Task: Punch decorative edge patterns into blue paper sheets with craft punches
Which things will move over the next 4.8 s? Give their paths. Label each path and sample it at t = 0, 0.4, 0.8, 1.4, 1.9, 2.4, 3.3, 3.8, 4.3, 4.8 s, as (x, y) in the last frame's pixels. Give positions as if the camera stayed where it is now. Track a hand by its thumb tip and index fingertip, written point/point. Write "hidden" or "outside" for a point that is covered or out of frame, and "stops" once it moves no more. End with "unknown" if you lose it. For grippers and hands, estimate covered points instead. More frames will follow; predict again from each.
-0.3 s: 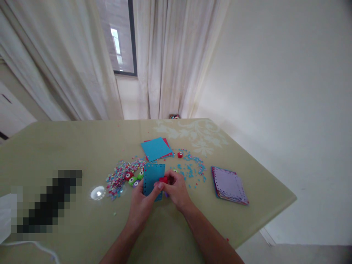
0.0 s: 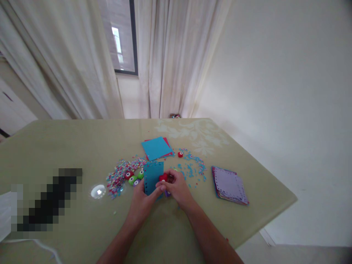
blue paper sheet with punched edges: (153, 177) (150, 179) (150, 179) (151, 181) (144, 179) (146, 179) (150, 181) stops
red craft punch: (180, 155) (180, 155) (180, 155) (180, 155) (180, 155) (179, 155) (179, 161) (165, 171) (166, 172) (164, 174)
left hand: (164, 184)/(159, 180) (164, 183)/(160, 182) (162, 182)/(158, 181) (153, 176)/(156, 178) (149, 176)/(149, 175) (154, 177)/(152, 175) (156, 179)/(153, 179) (156, 180)/(153, 182) stops
right hand: (156, 182)/(162, 178) (155, 185)/(159, 179) (154, 184)/(159, 182) (160, 176)/(163, 170) (161, 179)/(159, 175) (181, 156)/(177, 153) (178, 164)/(176, 159) (161, 176)/(163, 171) (162, 174)/(163, 172) (159, 179)/(161, 174)

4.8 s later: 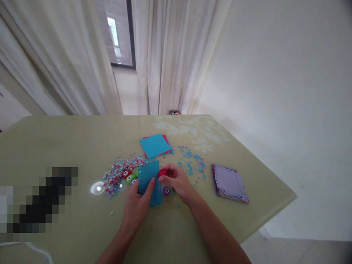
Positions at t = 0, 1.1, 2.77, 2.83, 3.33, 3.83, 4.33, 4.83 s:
blue paper sheet with punched edges: (149, 183) (150, 181) (129, 176) (128, 176) (125, 176) (121, 176) (143, 180) (146, 179)
red craft punch: (163, 174) (160, 177) (181, 163) stops
green craft punch: hidden hidden (143, 187) (143, 187) (143, 187) (142, 190) (160, 170) (158, 174)
left hand: (156, 179)/(153, 183) (160, 180)/(156, 179) (135, 172)/(135, 174) (134, 172)/(134, 174) unknown
right hand: (158, 178)/(160, 173) (154, 180)/(159, 176) (156, 182)/(157, 174) (157, 182)/(156, 176) (162, 178)/(161, 174) (144, 196)/(142, 188) (156, 176)/(162, 166) (152, 184)/(159, 169)

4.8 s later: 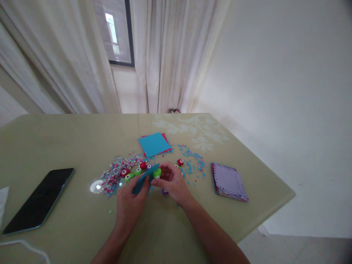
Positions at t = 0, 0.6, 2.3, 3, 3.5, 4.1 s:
blue paper sheet with punched edges: (145, 178) (151, 185) hidden (129, 178) (144, 182) (146, 184)
green craft punch: (157, 173) (160, 173) (154, 183) (156, 183) stops
purple craft punch: (146, 179) (146, 179) (146, 179) (149, 181) (160, 172) (161, 172)
right hand: (151, 183)/(158, 168) (156, 174)/(159, 170) (154, 188)/(151, 181) (148, 186)/(149, 180) (152, 178)/(157, 167) (153, 179)/(158, 169)

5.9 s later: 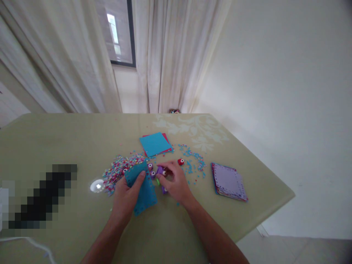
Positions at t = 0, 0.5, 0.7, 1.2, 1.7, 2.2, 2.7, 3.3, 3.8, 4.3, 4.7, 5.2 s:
blue paper sheet with punched edges: (141, 187) (115, 177) (116, 175) (114, 175) (123, 177) (137, 178) (140, 181) (140, 181) (140, 180) (144, 187) (148, 191) (148, 195)
purple craft punch: (160, 171) hidden hidden hidden hidden (158, 187) stops
green craft punch: (139, 171) (139, 171) (139, 171) (139, 171) (143, 176) (158, 166) (154, 172) (153, 172) (154, 173) stops
purple craft punch: (134, 180) (134, 180) (135, 180) (144, 187) (149, 190) (149, 190) (149, 190) (149, 190) (149, 190) hidden hidden hidden
left hand: (146, 172)/(145, 172) (119, 167)/(119, 172) (120, 167)/(120, 171) (117, 168)/(120, 171) (125, 167)/(126, 175) (141, 172)/(140, 177) (145, 174)/(144, 171) (145, 174)/(145, 170) (144, 173)/(143, 169) (149, 175)/(148, 173) (152, 176)/(150, 170) (151, 175)/(152, 169)
right hand: (157, 176)/(157, 167) (146, 189)/(144, 178) (137, 190)/(131, 181) (138, 188)/(140, 177) (146, 176)/(144, 173) (155, 169)/(156, 165) (155, 169)/(154, 174) (153, 172)/(153, 174) (153, 173)/(153, 175) (155, 169)/(153, 171) (152, 176)/(154, 170) (150, 177)/(153, 173)

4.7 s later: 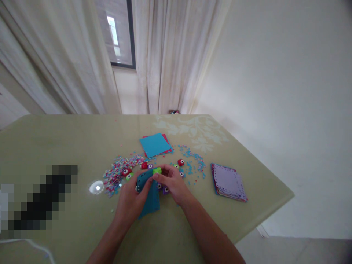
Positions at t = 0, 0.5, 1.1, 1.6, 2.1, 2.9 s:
blue paper sheet with punched edges: (149, 191) (149, 196) (151, 199) (148, 194) (145, 183) (143, 180)
green craft punch: (157, 172) (157, 173) (155, 175) (155, 172) (168, 162) (167, 163)
left hand: (152, 177)/(150, 171) (151, 175)/(152, 170) (155, 178)/(151, 172) (154, 177)/(149, 168) (150, 174)/(146, 170) (148, 173)/(143, 175)
right hand: (152, 176)/(154, 171) (151, 178)/(153, 173) (148, 180)/(151, 175) (149, 179)/(151, 169) (166, 164)/(165, 158) (148, 179)/(150, 169)

